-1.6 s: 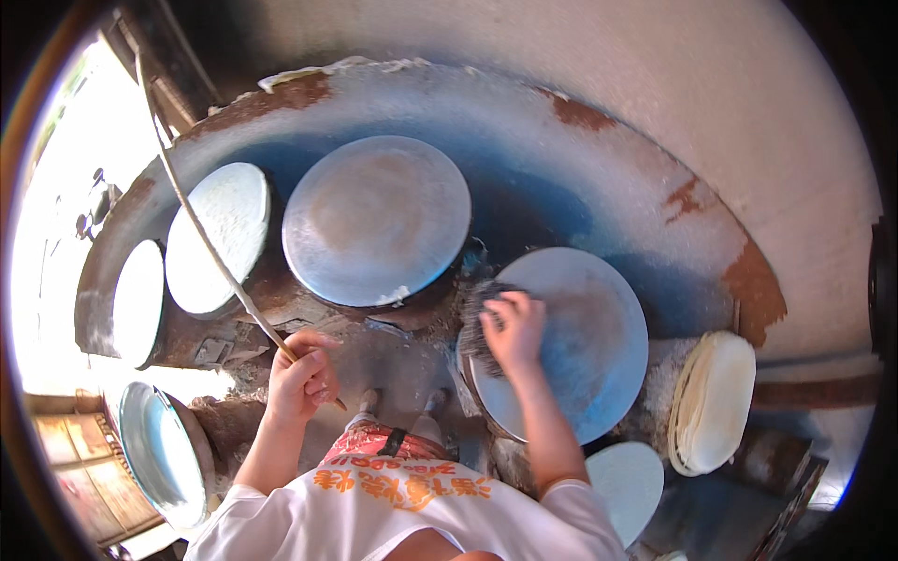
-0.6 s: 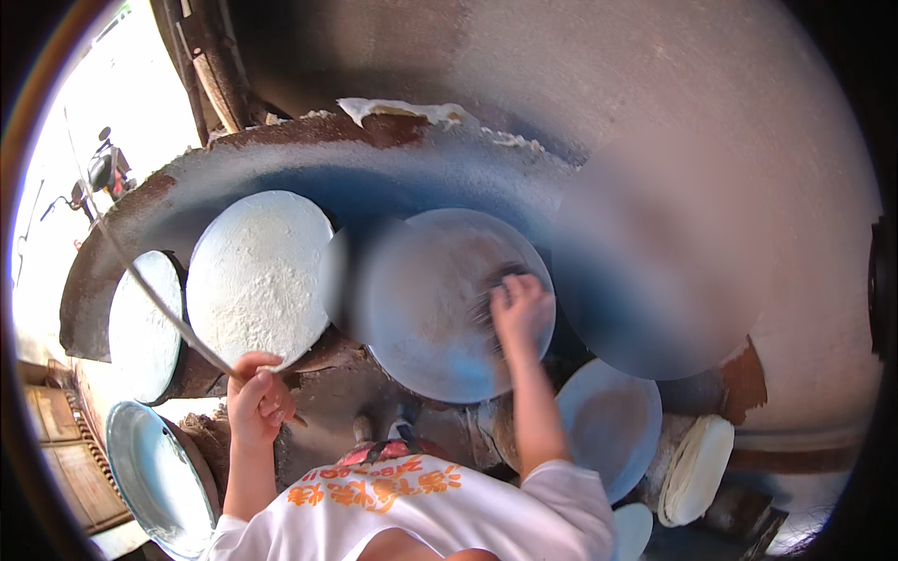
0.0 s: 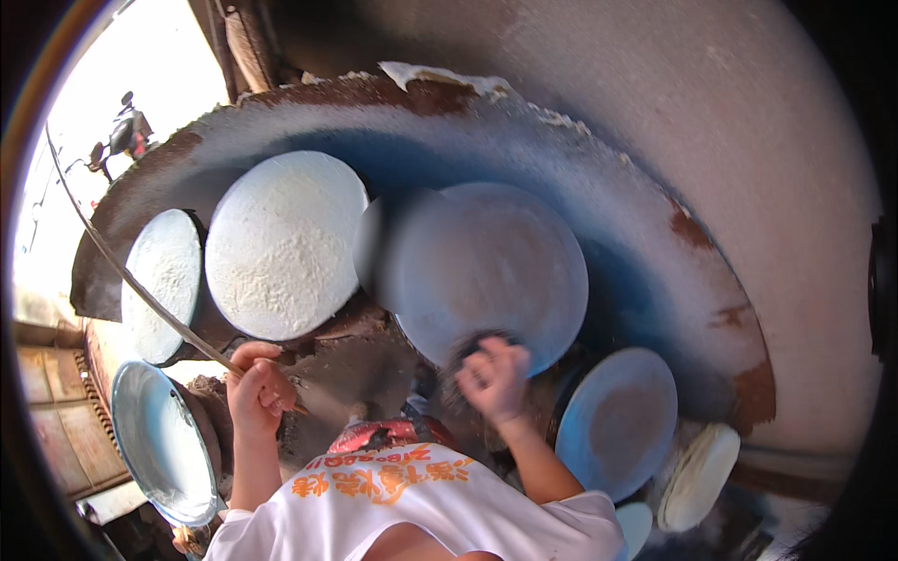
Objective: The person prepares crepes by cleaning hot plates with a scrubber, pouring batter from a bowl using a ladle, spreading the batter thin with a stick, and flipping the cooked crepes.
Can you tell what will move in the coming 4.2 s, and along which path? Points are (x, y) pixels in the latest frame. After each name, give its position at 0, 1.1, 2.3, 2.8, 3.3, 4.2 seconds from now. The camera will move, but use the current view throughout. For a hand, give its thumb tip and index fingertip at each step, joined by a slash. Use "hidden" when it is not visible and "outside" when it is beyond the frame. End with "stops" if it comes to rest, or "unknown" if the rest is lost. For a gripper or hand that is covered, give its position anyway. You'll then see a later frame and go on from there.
dark wire scrubber: (477, 356) outside hidden hidden hidden hidden
long flat wooden spreading stick: (144, 296) outside (190, 425) (170, 398) (190, 422) (78, 438)
left hand: (259, 361)/(269, 351) outside (203, 393)/(206, 392) (187, 437)/(183, 425) (192, 409)/(191, 406) unknown
right hand: (473, 367)/(482, 356) outside (246, 463)/(228, 449) (183, 403)/(186, 394) (204, 430)/(195, 416) (106, 470)/(92, 448)

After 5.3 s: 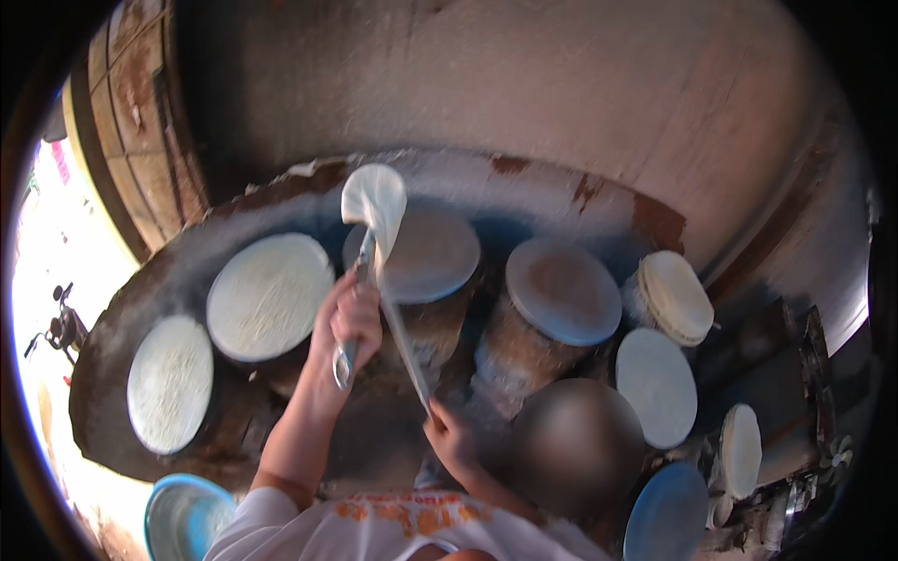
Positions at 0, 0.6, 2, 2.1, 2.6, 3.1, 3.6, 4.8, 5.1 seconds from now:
long flat wooden spreading stick: (406, 351) (473, 295) (458, 242) (446, 243) (451, 225) (426, 220) (394, 248) (378, 292) (400, 312)
metal ladle: (363, 259) (440, 241) (355, 231) (355, 233) (352, 246) (351, 248) (335, 266) (352, 234) (315, 237)
left hand: (351, 270)/(345, 293) (428, 278)/(432, 252) (355, 243)/(353, 238) (355, 245)/(353, 241) (366, 261)/(348, 253) (374, 265)/(347, 259) (368, 288)/(335, 281) (360, 256)/(348, 243) (324, 270)/(314, 249)
right hand: (431, 415)/(437, 398) (463, 326)/(467, 313) (469, 278)/(467, 265) (459, 273)/(455, 260) (475, 243)/(469, 236) (456, 232)/(447, 227) (443, 243)/(429, 241) (388, 312)/(387, 308) (395, 331)/(404, 327)

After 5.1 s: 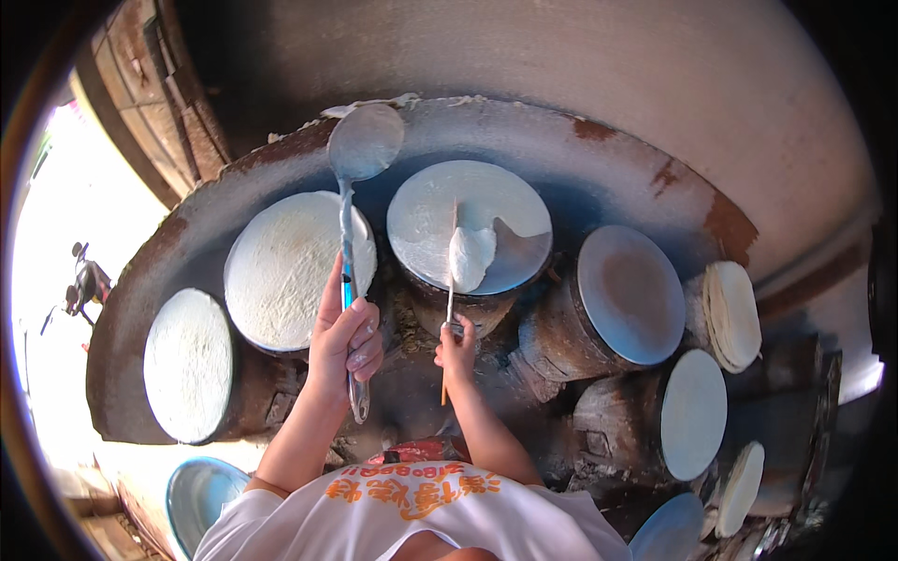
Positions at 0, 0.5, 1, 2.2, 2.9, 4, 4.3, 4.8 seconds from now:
long flat wooden spreading stick: (450, 302) (494, 313) (534, 274) (471, 257) hidden (684, 326) (678, 311) (664, 281)
metal ladle: (347, 245) (352, 243) (476, 228) (480, 286) (587, 242) (657, 259) (632, 244) (625, 253)
left hand: (360, 302)/(346, 256) (372, 304)/(351, 259) (493, 268)/(469, 230) (478, 284)/(474, 302) (577, 271)/(585, 250) (657, 266)/(656, 257) (625, 243)/(620, 252) (613, 257)/(616, 269)
right hand: (443, 325)/(453, 319) (499, 346)/(500, 334) (555, 318)/(548, 307) (506, 311)/(508, 295) (575, 394)/(580, 379) (657, 364)/(664, 352) (654, 358)/(663, 344) (656, 336)/(659, 323)

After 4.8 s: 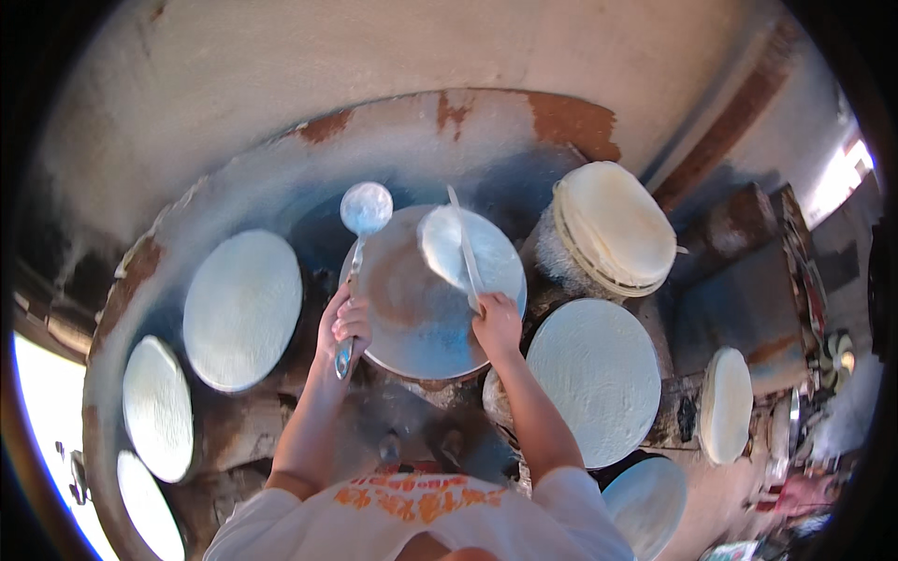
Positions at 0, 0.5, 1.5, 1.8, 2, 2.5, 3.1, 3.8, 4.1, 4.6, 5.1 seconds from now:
long flat wooden spreading stick: (467, 252) (463, 261) (422, 290) (446, 300) (446, 325) (408, 340) (431, 353) (378, 385) (470, 331) (514, 341) (486, 341)
metal ladle: (354, 273) (342, 296) (307, 316) (330, 356) (357, 380) (285, 323) (235, 369) (314, 344) (387, 337) (424, 312) (423, 301)
left hand: (344, 285)/(341, 303) (340, 322)/(344, 297) (317, 354)/(318, 331) (352, 395)/(332, 363) (376, 411)/(352, 381) (291, 378)/(289, 333) (241, 424)/(245, 371) (314, 408)/(313, 353) (388, 388)/(387, 335) (420, 370)/(417, 318) (420, 301)/(407, 320)
right hand: (485, 322)/(483, 305) (491, 297)/(484, 285) (486, 302)/(471, 297) (522, 326)/(505, 320) (522, 342)/(508, 335) (419, 396)/(419, 378) (417, 370)/(426, 361) (436, 422)/(433, 412) (485, 381)/(485, 365) (515, 381)/(522, 364) (494, 398)/(503, 381)

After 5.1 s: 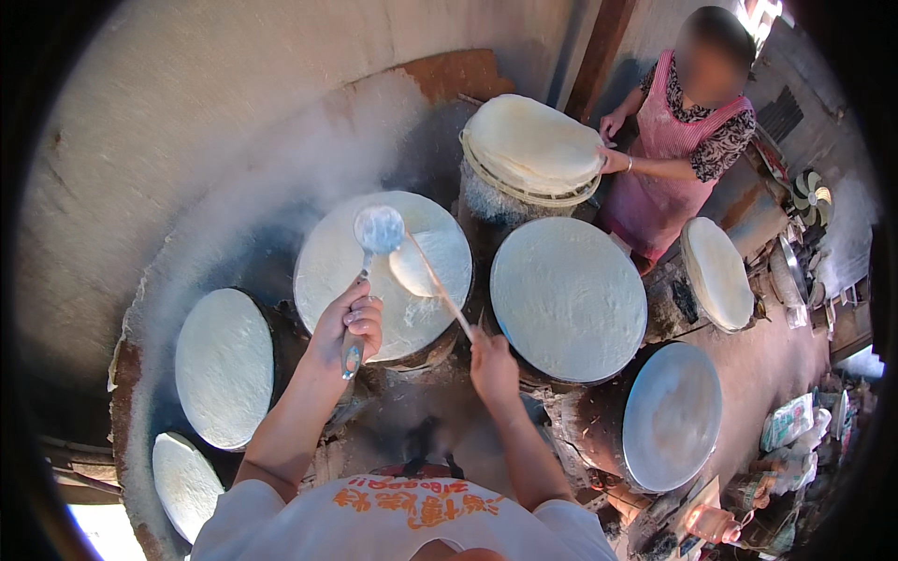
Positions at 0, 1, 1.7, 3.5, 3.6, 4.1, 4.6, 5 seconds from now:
long flat wooden spreading stick: (448, 297) (429, 331) (692, 458) (707, 432) (705, 408) (687, 400) (663, 425) (665, 440)
metal ladle: (363, 278) (336, 374) (703, 481) (671, 374) (672, 372) (653, 403) (625, 450) (619, 479)
left hand: (361, 280)/(355, 300) (331, 382)/(338, 415) (687, 480)/(675, 508) (645, 398)/(666, 379) (638, 414)/(657, 393) (634, 443)/(645, 415) (605, 496)/(610, 470) (600, 518)/(606, 492)
right hand: (479, 347)/(481, 328) (456, 374)/(453, 354) (654, 500)/(666, 489) (679, 475)/(690, 461) (684, 456)/(691, 441) (689, 442)/(689, 433) (682, 455)/(680, 448) (691, 459)/(689, 449)

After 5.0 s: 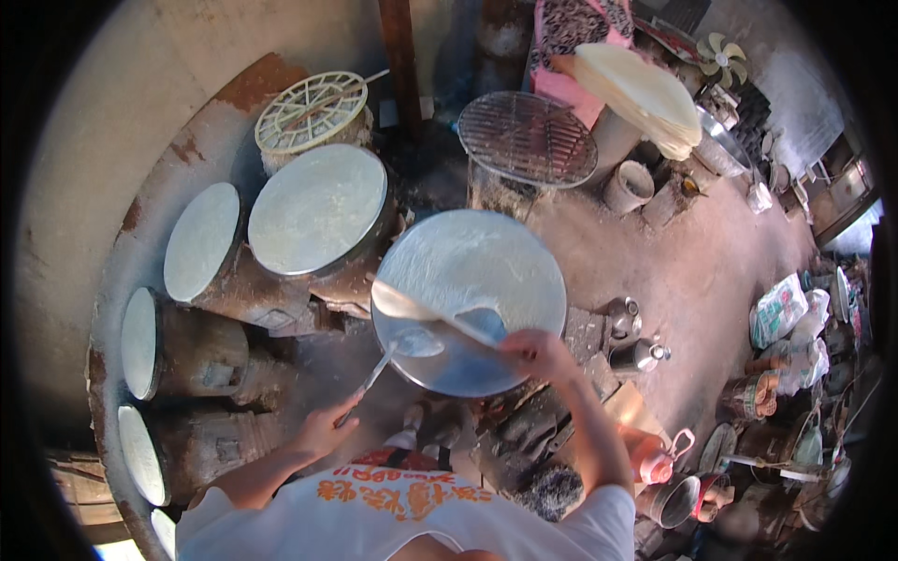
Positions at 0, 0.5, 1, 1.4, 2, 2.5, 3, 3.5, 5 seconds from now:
long flat wooden spreading stick: (452, 325) (461, 337) (486, 388) (389, 348) (410, 385) (425, 398) (467, 421) (532, 393) (365, 338)
metal ladle: (376, 372) (349, 356) (334, 370) (266, 321) (269, 324) (336, 346) (391, 342) (426, 337) (256, 301)
left hand: (360, 420)/(360, 387) (343, 412)/(340, 378) (319, 423)/(318, 389) (263, 385)/(263, 340) (265, 384)/(267, 342) (331, 394)/(333, 350) (393, 397)/(392, 347) (419, 380)/(422, 335) (254, 307)/(252, 315)
right hand: (520, 352)/(506, 336) (521, 370)/(507, 357) (471, 450)/(476, 437) (373, 375)/(384, 368) (390, 428)/(403, 414) (423, 426)/(421, 418) (474, 457)/(475, 443) (522, 432)/(532, 413) (394, 410)/(402, 393)

